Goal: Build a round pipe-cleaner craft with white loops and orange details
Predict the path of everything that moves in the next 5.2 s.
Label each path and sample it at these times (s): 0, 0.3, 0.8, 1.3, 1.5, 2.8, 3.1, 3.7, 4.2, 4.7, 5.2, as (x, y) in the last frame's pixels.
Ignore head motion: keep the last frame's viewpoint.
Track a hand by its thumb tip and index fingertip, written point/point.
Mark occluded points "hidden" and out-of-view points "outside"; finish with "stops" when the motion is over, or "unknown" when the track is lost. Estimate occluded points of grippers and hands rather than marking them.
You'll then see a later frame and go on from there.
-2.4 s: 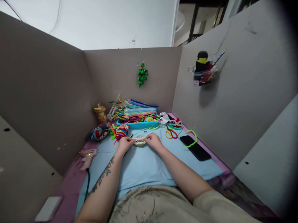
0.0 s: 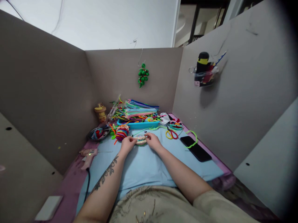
orange pipe cleaner: hidden hidden hidden hidden hidden (137, 120) (135, 114) (130, 135) (140, 139) (136, 138) (138, 145)
left hand: (136, 140)/(135, 142) (135, 140)/(134, 141) (135, 140)/(134, 141) (136, 140)/(135, 140) (134, 139)/(134, 139) (132, 138)/(133, 137) (131, 138)/(133, 137) (140, 142)/(142, 134) (138, 140)/(140, 139) (131, 136)/(133, 132) (141, 142)/(142, 141)
right hand: (148, 139)/(144, 136) (148, 139)/(145, 136) (147, 139)/(143, 136) (148, 139)/(144, 136) (149, 139)/(144, 134) (142, 123)/(139, 121) (142, 111)/(140, 111) (142, 141)/(137, 142) (144, 141)/(142, 140) stops

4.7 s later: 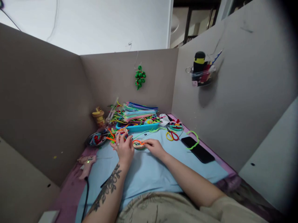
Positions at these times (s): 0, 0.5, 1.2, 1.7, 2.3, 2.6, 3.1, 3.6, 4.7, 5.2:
orange pipe cleaner: (136, 142) (139, 149) (138, 162) (138, 160) (141, 161) (141, 161) (142, 161) (141, 159) (143, 161) (143, 160)
left hand: (131, 141)/(133, 136) (141, 145)/(143, 144) (140, 145)/(141, 147) (141, 146)/(143, 147) (142, 146)/(144, 147) (142, 146)/(144, 146) (144, 145)/(146, 145) (141, 145)/(143, 145) stops

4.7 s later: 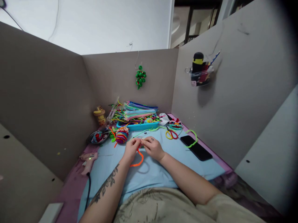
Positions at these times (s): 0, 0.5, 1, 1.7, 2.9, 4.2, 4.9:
right hand: (145, 145)/(139, 141) (142, 142)/(143, 144) (144, 143)/(142, 143) (145, 140)/(145, 142) (143, 142)/(143, 144) (145, 141)/(144, 142) (143, 143)/(141, 142)

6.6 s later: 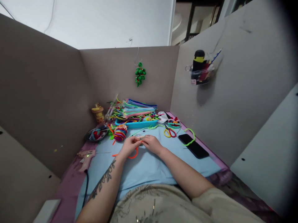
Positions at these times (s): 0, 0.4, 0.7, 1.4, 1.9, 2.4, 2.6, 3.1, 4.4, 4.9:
orange pipe cleaner: (137, 152) (137, 153) (140, 141) (139, 151) (139, 142) (140, 141) (142, 141) (141, 141) (142, 142) (144, 140)
right hand: (141, 142)/(141, 144) (142, 142)/(141, 143) (142, 140)/(140, 139) (143, 140)/(143, 141) (140, 142)/(140, 144) (141, 142)/(142, 143) (142, 138)/(143, 140) (142, 141)/(140, 141) (144, 142)/(142, 144) (144, 137)/(145, 138)

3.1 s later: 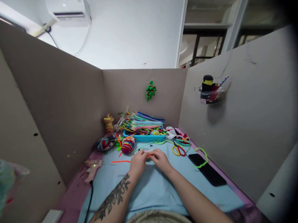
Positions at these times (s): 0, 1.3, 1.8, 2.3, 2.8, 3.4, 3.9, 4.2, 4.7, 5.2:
right hand: (150, 156)/(148, 156) (153, 158)/(150, 159) (152, 151)/(153, 153) (153, 153)/(153, 152) (152, 154)/(151, 157) (151, 156)/(147, 157) (151, 155)/(148, 153) (151, 155)/(148, 153) (151, 156)/(149, 157) (150, 156)/(147, 158)

